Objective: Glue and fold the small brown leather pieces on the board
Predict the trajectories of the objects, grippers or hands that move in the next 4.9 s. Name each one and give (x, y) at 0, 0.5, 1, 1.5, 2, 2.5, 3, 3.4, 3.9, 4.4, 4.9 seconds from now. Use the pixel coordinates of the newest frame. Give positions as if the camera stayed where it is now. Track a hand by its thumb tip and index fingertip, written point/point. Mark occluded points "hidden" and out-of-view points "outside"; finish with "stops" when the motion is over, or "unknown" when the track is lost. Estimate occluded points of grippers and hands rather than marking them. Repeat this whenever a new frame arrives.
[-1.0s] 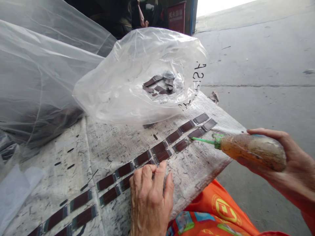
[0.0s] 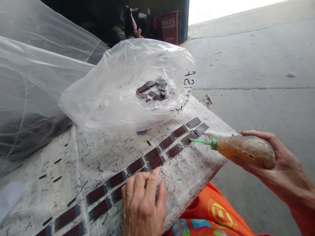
amber glue bottle with green nozzle: (242, 150) (247, 147) (248, 148) (245, 151) (254, 148) (250, 148) (259, 147) (252, 145) (257, 147) (255, 144) (255, 141)
left hand: (159, 181)/(158, 170) (159, 180)/(158, 169) (159, 180)/(158, 169) (159, 179)/(158, 168) (159, 180)/(157, 168) (174, 173)/(176, 161) (195, 156)/(196, 144) (198, 151)/(199, 138) (199, 151)/(199, 141) (197, 150)/(199, 140) (195, 152)/(198, 142)
right hand: (232, 157)/(240, 136) (237, 155)/(247, 134) (237, 156)/(247, 134) (235, 159)/(244, 138) (243, 157)/(253, 135) (240, 155)/(249, 135) (249, 153)/(258, 133) (245, 150)/(252, 132) (249, 153)/(257, 134) (246, 149)/(255, 131) (245, 145)/(256, 128)

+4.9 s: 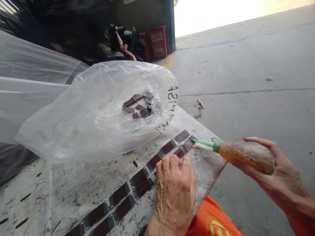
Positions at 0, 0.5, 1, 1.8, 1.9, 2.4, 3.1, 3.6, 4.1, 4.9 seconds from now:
amber glue bottle with green nozzle: (243, 155) (246, 155) (246, 156) (245, 153) (246, 153) (249, 156) (235, 152) (223, 152) (227, 152) (233, 146)
left hand: (186, 170)/(188, 159) (186, 170)/(188, 157) (186, 170)/(188, 157) (189, 169)/(190, 160) (189, 169)/(191, 162) (181, 162)/(182, 152) (182, 155)/(181, 143) (181, 158)/(178, 145) stops
right hand: (233, 161)/(243, 141) (235, 159)/(247, 141) (238, 162)/(248, 142) (235, 157)/(246, 140) (236, 157)/(246, 140) (240, 159)/(249, 142) (225, 160)/(235, 138) (218, 159)/(225, 140) (219, 157)/(228, 139) (226, 150)/(235, 134)

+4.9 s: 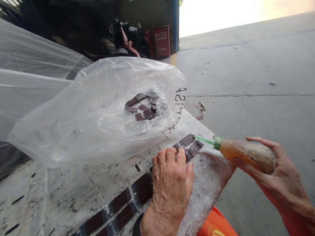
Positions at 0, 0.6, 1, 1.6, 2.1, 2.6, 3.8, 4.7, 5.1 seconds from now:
amber glue bottle with green nozzle: (244, 154) (237, 161) (241, 164) (225, 175) (223, 172) (232, 167) (231, 174) (222, 182) (226, 186)
left hand: (185, 163)/(183, 150) (186, 162)/(184, 150) (178, 175)/(180, 165) (157, 183)/(160, 167) (157, 182)/(159, 166) (155, 181)/(160, 167) (156, 181)/(160, 167) (157, 182)/(159, 167) (148, 195)/(151, 180)
right hand: (236, 158)/(245, 141) (229, 167)/(238, 147) (230, 172)/(239, 149) (216, 181)/(223, 158) (216, 178)/(222, 156) (222, 172)/(231, 151) (220, 178)/(237, 157) (214, 188)/(225, 167) (214, 191)/(225, 166)

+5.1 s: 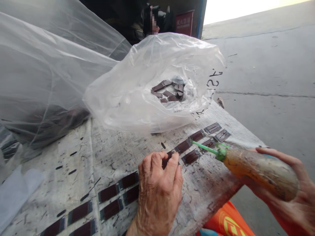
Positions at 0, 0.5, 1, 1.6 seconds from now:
amber glue bottle with green nozzle: (257, 170) (240, 175) (242, 172) (251, 167)
left hand: (175, 165)/(178, 154) (166, 176)/(168, 160) stops
right hand: (242, 173)/(256, 153) (231, 182)/(238, 159) (232, 176)/(241, 156) (239, 171)/(251, 152)

